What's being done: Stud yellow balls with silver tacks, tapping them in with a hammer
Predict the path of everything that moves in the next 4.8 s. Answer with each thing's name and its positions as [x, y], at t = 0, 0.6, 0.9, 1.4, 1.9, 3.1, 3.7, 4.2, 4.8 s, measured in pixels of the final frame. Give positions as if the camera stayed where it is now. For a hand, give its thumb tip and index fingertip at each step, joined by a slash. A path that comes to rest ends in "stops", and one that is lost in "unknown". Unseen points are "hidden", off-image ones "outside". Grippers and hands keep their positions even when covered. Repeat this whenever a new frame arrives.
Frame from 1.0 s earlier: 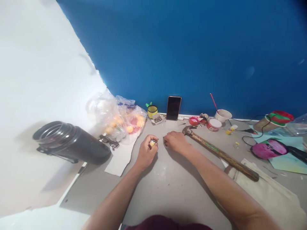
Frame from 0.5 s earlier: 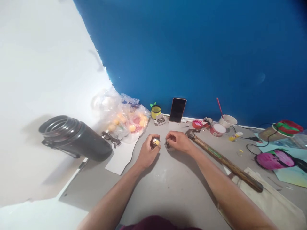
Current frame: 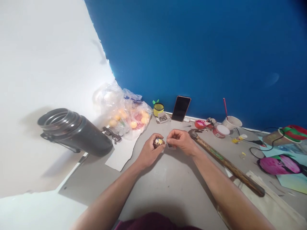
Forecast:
claw hammer with wooden handle: [224, 162] [224, 162] [224, 162] [224, 162] [224, 162] [220, 158] [214, 142] [203, 141] [220, 144]
left hand: [164, 146]/[162, 140] [161, 149]/[159, 147] [160, 149]/[159, 149] [161, 149]/[159, 149] [159, 149]/[159, 148] [165, 151]/[162, 144] [165, 149]/[165, 141] [168, 150]/[167, 143] [166, 147]/[165, 139]
right hand: [165, 141]/[169, 140] [161, 148]/[162, 148] [159, 149]/[161, 149] [160, 151]/[161, 149] [160, 150]/[161, 150] [193, 136]/[198, 135] [190, 135]/[190, 131] [181, 135]/[181, 135] [191, 133]/[192, 133]

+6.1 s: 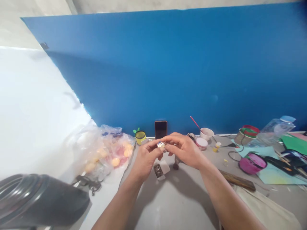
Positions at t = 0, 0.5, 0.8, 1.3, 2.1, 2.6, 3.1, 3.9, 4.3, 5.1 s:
yellow ball studded with silver tacks: [161, 147] [162, 143] [162, 142] [161, 142] [161, 146] [161, 146] [147, 152] [146, 158] [146, 159] [145, 166]
left hand: [164, 147]/[168, 143] [158, 142]/[161, 136] [161, 143]/[161, 137] [161, 141]/[162, 138] [164, 149]/[162, 140] [163, 148]/[163, 142] [152, 155]/[147, 147] [148, 161]/[145, 155] [143, 159]/[146, 155] [150, 167]/[148, 160]
right hand: [165, 145]/[158, 143] [163, 149]/[158, 138] [162, 149]/[159, 135] [162, 148]/[158, 136] [164, 151]/[159, 136] [162, 149]/[158, 144] [166, 161]/[164, 163] [160, 173]/[159, 175] [160, 172]/[159, 176] [149, 164]/[152, 163]

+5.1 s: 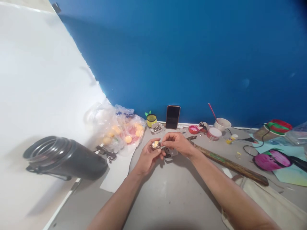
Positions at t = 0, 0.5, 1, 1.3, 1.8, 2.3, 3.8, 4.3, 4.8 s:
yellow ball studded with silver tacks: [156, 146] [154, 149] [154, 150] [154, 151] [154, 152] [151, 151] [155, 150] [156, 151] [156, 153]
claw hammer with wooden handle: [224, 162] [224, 162] [224, 162] [224, 162] [224, 162] [224, 162] [217, 145] [197, 148] [191, 151]
left hand: [161, 147]/[159, 141] [159, 151]/[158, 149] [158, 153]/[157, 151] [159, 153]/[156, 153] [159, 154]/[155, 155] [156, 153]/[153, 155] [161, 155]/[159, 150] [160, 158]/[160, 152] [164, 158]/[161, 150]
right hand: [161, 144]/[163, 144] [158, 151]/[160, 149] [158, 152]/[160, 150] [158, 154]/[159, 151] [157, 155]/[158, 153] [156, 153]/[156, 153] [189, 138]/[190, 137] [169, 143]/[168, 140] [167, 146]/[162, 144]

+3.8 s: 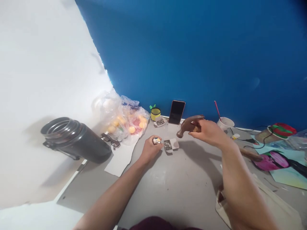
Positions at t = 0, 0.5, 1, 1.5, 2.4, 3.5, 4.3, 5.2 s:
claw hammer with wooden handle: [219, 141] [199, 141] [194, 142] [224, 152] [222, 157] [218, 158] stops
left hand: [162, 146]/[161, 141] [162, 149]/[162, 143] [166, 148]/[163, 142] [159, 143]/[160, 139] [160, 141]/[160, 143] [162, 147]/[161, 138] [163, 143]/[163, 133] [164, 143]/[162, 136]
right hand: [192, 133]/[193, 131] [172, 135]/[171, 132] [170, 137]/[165, 135] [188, 130]/[190, 129] [189, 141]/[190, 139] [168, 146]/[167, 147] [168, 142]/[167, 145] [167, 138]/[167, 138]

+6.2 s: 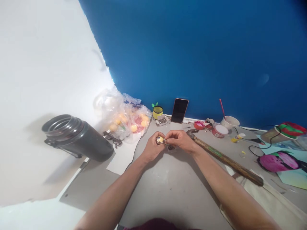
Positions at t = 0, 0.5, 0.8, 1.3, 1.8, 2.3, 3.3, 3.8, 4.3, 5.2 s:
claw hammer with wooden handle: [223, 158] [223, 158] [223, 158] [223, 158] [223, 158] [223, 158] [224, 154] [212, 140] [203, 141] [228, 156]
left hand: [166, 146]/[164, 140] [165, 145]/[162, 143] [165, 146]/[161, 143] [164, 146]/[161, 144] [164, 147]/[162, 145] [159, 144]/[159, 143] [167, 147]/[162, 140] [170, 146]/[166, 144] [169, 147]/[166, 143] [165, 144]/[163, 137]
right hand: [165, 142]/[166, 141] [163, 144]/[164, 143] [163, 144]/[164, 144] [162, 144]/[163, 144] [164, 147]/[164, 146] [161, 143]/[161, 145] [196, 145]/[197, 140] [185, 136]/[184, 135] [178, 140]/[172, 137] [194, 141]/[198, 140]

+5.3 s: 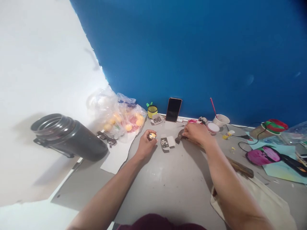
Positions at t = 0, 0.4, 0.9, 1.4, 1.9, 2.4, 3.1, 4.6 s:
right hand: [184, 134]/[186, 135] [165, 144]/[164, 145] [164, 145]/[163, 146] [165, 144]/[163, 145] [165, 146]/[162, 147] [165, 146]/[164, 148] [165, 140]/[163, 142] [159, 137]/[157, 137]

